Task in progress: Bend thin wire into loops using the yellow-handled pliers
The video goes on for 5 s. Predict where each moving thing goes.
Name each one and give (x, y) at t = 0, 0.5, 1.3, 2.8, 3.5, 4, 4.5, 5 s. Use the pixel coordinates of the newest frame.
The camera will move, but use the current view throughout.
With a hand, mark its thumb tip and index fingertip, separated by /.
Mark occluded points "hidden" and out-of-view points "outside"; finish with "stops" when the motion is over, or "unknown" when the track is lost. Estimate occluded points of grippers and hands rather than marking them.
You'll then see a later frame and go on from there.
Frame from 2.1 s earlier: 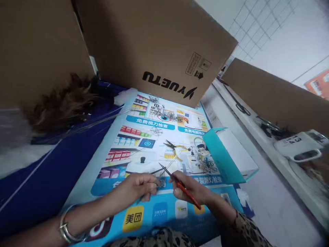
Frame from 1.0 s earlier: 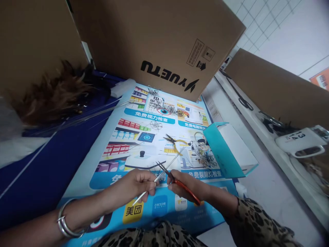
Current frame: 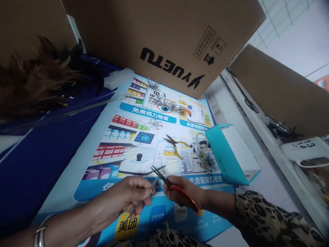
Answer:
red-handled scissors: (173, 187) (174, 186) (173, 188) (174, 184) (202, 175) (212, 176) stops
flat silver metal strip: (140, 202) (139, 201) (139, 203) (138, 204) (140, 171) (141, 169) (147, 165) (148, 166)
thin wire bent into loops: (155, 185) (156, 185) (155, 186) (154, 186) (147, 164) (148, 159) (157, 159) (156, 158)
left hand: (155, 188)/(154, 193) (156, 187)/(155, 192) (155, 190)/(153, 196) (156, 190)/(153, 196) (145, 168)/(146, 170) (149, 162)/(150, 162) (156, 161)/(158, 160) (156, 159)/(157, 161)
right hand: (167, 197)/(167, 195) (166, 198)/(167, 196) (167, 197)/(166, 196) (166, 197)/(166, 196) (202, 177)/(200, 165) (176, 167)/(176, 173) (165, 160)/(160, 162) (162, 159)/(159, 161)

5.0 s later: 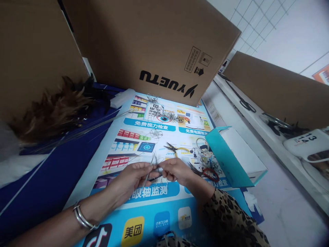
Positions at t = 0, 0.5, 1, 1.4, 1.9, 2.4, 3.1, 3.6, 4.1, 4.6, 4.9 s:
flat silver metal strip: (149, 172) (149, 173) (151, 167) (149, 166) (146, 163) (145, 163) (148, 166) (138, 162) (136, 157) (137, 155) (137, 155)
thin wire bent into loops: (156, 165) (156, 167) (156, 164) (153, 165) (150, 167) (148, 167) (153, 164) hidden hidden hidden hidden
left hand: (155, 165)/(158, 167) (156, 166)/(159, 168) (154, 166)/(157, 168) (151, 165)/(155, 162) (147, 161)/(150, 159) (147, 159)/(148, 159) (146, 166)/(150, 165) (141, 163)/(146, 164) (138, 160)/(143, 158) stops
right hand: (162, 165)/(160, 168) (160, 169)/(161, 169) (158, 171)/(160, 164) (155, 172)/(156, 169) (153, 174)/(153, 174) (163, 183)/(155, 173) (159, 164)/(162, 161) (157, 163)/(157, 158) (165, 158)/(165, 157) (166, 167)/(162, 163) (170, 161)/(166, 155)

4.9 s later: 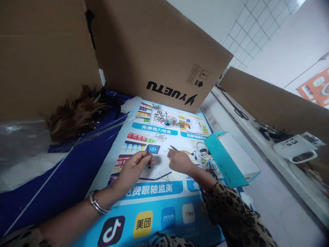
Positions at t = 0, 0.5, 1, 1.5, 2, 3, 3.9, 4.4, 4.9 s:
flat silver metal strip: (148, 154) (159, 154) (156, 156) (158, 158) (159, 156) hidden (171, 152) stops
thin wire bent into loops: hidden (161, 157) (157, 159) (157, 161) (158, 158) hidden (163, 179) stops
curved thin wire strand: hidden hidden hidden hidden hidden hidden (142, 156) (137, 154) (136, 151)
left hand: (150, 156)/(153, 155) (160, 156)/(162, 158) (157, 157)/(159, 159) (159, 160)/(161, 158) (159, 157)/(161, 158) (161, 164)/(164, 162) (141, 157)/(142, 157) (136, 153)/(136, 156) (138, 151)/(137, 152)
right hand: (174, 161)/(170, 156) (168, 159)/(164, 158) (162, 161)/(158, 162) (160, 163)/(162, 169) (163, 160)/(161, 164) (163, 160)/(161, 162) (174, 147)/(172, 149) stops

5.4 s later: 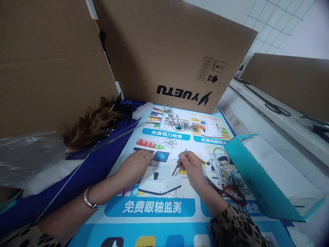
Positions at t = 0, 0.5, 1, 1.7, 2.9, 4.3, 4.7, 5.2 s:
flat silver metal strip: (179, 163) (186, 161) (185, 170) (179, 175) (179, 172) (174, 169) (152, 168) (156, 172)
thin wire bent into loops: (170, 194) (170, 194) (170, 194) (170, 194) hidden (178, 194) (171, 187) (163, 178)
curved thin wire strand: (152, 158) (140, 157) (124, 157) stops
right hand: (183, 155)/(181, 159) (190, 152)/(188, 154) (182, 163)/(184, 168) (175, 169)/(178, 173) (177, 165)/(178, 169) (174, 166)/(177, 173) (161, 203)/(163, 175) (166, 178)/(165, 176)

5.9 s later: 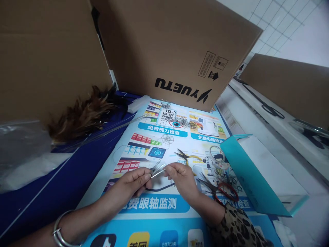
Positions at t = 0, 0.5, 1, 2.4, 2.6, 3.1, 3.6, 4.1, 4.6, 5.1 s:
flat silver metal strip: (153, 169) (153, 169) (152, 169) (136, 185) (139, 187) hidden hidden hidden hidden hidden
thin wire bent into loops: (165, 171) (166, 171) (166, 173) (149, 184) (149, 184) (159, 183) (171, 179) (174, 176) (172, 169) (163, 166)
left hand: (152, 174)/(152, 185) (153, 174)/(150, 185) (153, 175)/(150, 185) (137, 189)/(135, 201) (139, 190)/(132, 205) unknown
right hand: (168, 167)/(165, 172) (169, 167)/(166, 172) (170, 167)/(168, 172) (155, 178)/(153, 183) (154, 179)/(153, 185) (161, 176)/(160, 172) (173, 163)/(171, 159) (178, 163)/(175, 160) (176, 163)/(170, 163) (167, 169)/(167, 170)

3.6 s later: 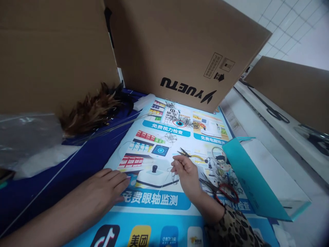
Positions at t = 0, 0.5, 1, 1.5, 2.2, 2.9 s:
thin wire bent into loops: (174, 176) (177, 174) (174, 167) (166, 164) (171, 166) (170, 165)
left hand: (125, 194)/(133, 188) (167, 175)/(169, 176) (158, 165)/(162, 166) (156, 165)/(158, 168) (166, 160)/(167, 160) (169, 160)/(167, 160)
right hand: (177, 161)/(174, 158) (182, 162)/(179, 159) (179, 161)/(173, 161) (170, 167)/(170, 168) (171, 160)/(170, 160) (171, 160)/(170, 159)

